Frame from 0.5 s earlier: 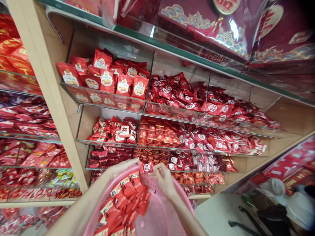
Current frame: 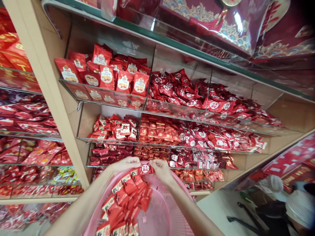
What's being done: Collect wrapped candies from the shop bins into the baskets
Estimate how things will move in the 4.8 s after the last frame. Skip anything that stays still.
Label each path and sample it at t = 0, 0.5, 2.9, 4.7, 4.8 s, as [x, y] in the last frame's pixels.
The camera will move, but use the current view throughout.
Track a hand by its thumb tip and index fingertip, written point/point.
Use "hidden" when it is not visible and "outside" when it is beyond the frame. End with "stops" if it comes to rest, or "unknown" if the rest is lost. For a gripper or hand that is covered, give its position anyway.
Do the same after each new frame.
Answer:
pink plastic basket: [140, 206] [138, 210] [141, 192] [140, 205] [139, 206]
dark red wrapped candy: [146, 168] [144, 168] [152, 191] stops
left hand: [141, 166]/[137, 169] [141, 165]/[138, 168] [135, 164]/[136, 167] [137, 162]/[140, 170] [137, 165]/[139, 171]
right hand: [149, 160]/[149, 166] [148, 162]/[146, 166] [170, 140]/[166, 135] [145, 166]/[151, 155] [144, 167]/[150, 156]

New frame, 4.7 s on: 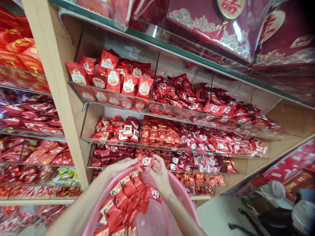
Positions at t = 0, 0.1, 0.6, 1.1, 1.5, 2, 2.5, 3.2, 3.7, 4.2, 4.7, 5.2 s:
pink plastic basket: [141, 206] [140, 208] [140, 212] [143, 220] [141, 222] [139, 222] [139, 205] [142, 189] [142, 187] [144, 191] [141, 204] [143, 213]
dark red wrapped candy: [146, 161] [144, 164] [146, 166] [156, 170] [164, 197] [156, 202] [152, 208] hidden hidden [153, 205] [154, 210] [155, 214]
dark red wrapped candy: hidden hidden hidden hidden hidden hidden hidden hidden hidden [167, 84] [161, 150] [148, 173]
left hand: [139, 163]/[142, 172] [139, 167]/[141, 172] [142, 169]/[140, 175] [141, 169]/[144, 174] [139, 169]/[143, 174] [137, 169]/[140, 175] [136, 170]/[139, 176] [133, 168]/[135, 174] [133, 167]/[134, 173] [136, 167]/[138, 175] [137, 168]/[139, 175] [141, 175]/[141, 178]
right hand: [147, 167]/[153, 156] [146, 169]/[152, 157] [151, 168]/[152, 177] [162, 169]/[163, 171] [164, 187]/[158, 192] [154, 199]/[154, 191] [153, 206]/[152, 194] [171, 85]/[170, 88] [164, 84]/[165, 81] [163, 88]/[163, 79] [160, 153]/[159, 146] [144, 177]/[145, 174]

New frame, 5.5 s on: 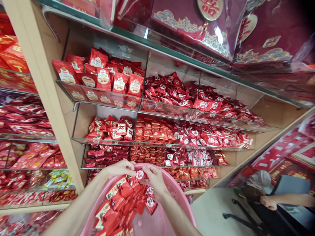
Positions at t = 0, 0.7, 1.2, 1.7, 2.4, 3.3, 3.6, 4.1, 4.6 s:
pink plastic basket: [139, 206] [136, 214] [135, 218] [134, 212] [139, 192] [138, 200] [138, 202] [137, 208] [136, 210]
dark red wrapped candy: [140, 174] [142, 172] [153, 188] [150, 189] [148, 192] [149, 190] [150, 190] [148, 190] hidden
dark red wrapped candy: hidden hidden hidden hidden [171, 84] [167, 116] [143, 160] [141, 169] [141, 170]
right hand: [144, 166]/[141, 171] [141, 168]/[140, 169] [154, 185]/[153, 184] [153, 195]/[151, 188] [168, 89]/[169, 84] [178, 115]/[173, 113] [151, 167]/[146, 164] [151, 172]/[148, 165] [144, 176]/[148, 183]

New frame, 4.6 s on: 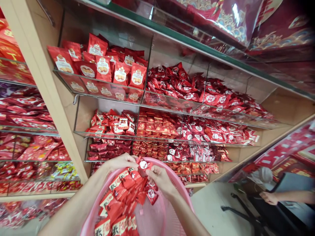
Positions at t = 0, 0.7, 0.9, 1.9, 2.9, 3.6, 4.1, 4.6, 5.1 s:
pink plastic basket: [138, 203] [139, 199] [138, 200] [139, 199] hidden [142, 198] [139, 204] stops
dark red wrapped candy: [143, 165] [139, 168] [143, 168] [153, 176] hidden [155, 177] [155, 176] [152, 174] [152, 177]
dark red wrapped candy: hidden hidden hidden hidden [187, 79] [150, 153] [140, 162] stops
right hand: [146, 170]/[150, 177] [141, 165]/[141, 167] [146, 164]/[146, 168] [157, 175]/[158, 171] [185, 80]/[185, 80] [156, 149]/[157, 153] [144, 157]/[147, 160] [137, 158]/[141, 162] [139, 160]/[139, 162]

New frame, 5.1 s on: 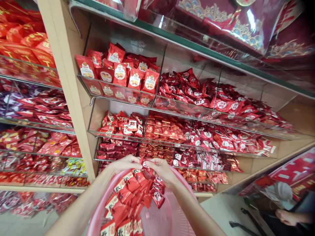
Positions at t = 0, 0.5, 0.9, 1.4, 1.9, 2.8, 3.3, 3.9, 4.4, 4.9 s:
pink plastic basket: [144, 205] [144, 203] [144, 204] [143, 205] [140, 205] [141, 202] [142, 193] [145, 182] [145, 181] [146, 185]
dark red wrapped candy: [146, 163] [146, 166] [146, 168] [166, 194] [164, 206] [163, 200] hidden hidden hidden [164, 199]
dark red wrapped candy: hidden hidden hidden hidden hidden hidden hidden hidden [197, 94] [205, 108]
left hand: [142, 168]/[143, 170] [142, 169]/[139, 172] [141, 171]/[138, 173] [137, 166]/[135, 172] stops
right hand: [146, 162]/[146, 164] [148, 173]/[153, 179] [145, 164]/[145, 167] [168, 186]/[166, 186] [166, 214]/[162, 205] [164, 210]/[157, 203] unknown

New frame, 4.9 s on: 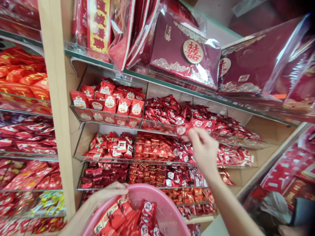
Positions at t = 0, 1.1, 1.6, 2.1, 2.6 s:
pink plastic basket: [136, 215] outside outside outside outside
dark red wrapped candy: [145, 230] [145, 235] outside [143, 235] [142, 232]
dark red wrapped candy: [156, 231] outside outside outside [155, 234]
dark red wrapped candy: [183, 130] [133, 190] [133, 193] [131, 191] [151, 194]
left hand: [129, 192]/[125, 201] [131, 201]/[130, 203] [130, 192]/[132, 202] [128, 191]/[131, 200] [124, 187]/[128, 199]
right hand: [186, 132]/[181, 132] [140, 186]/[139, 191] [137, 184]/[139, 192] [135, 187]/[138, 192] [154, 193]/[155, 195]

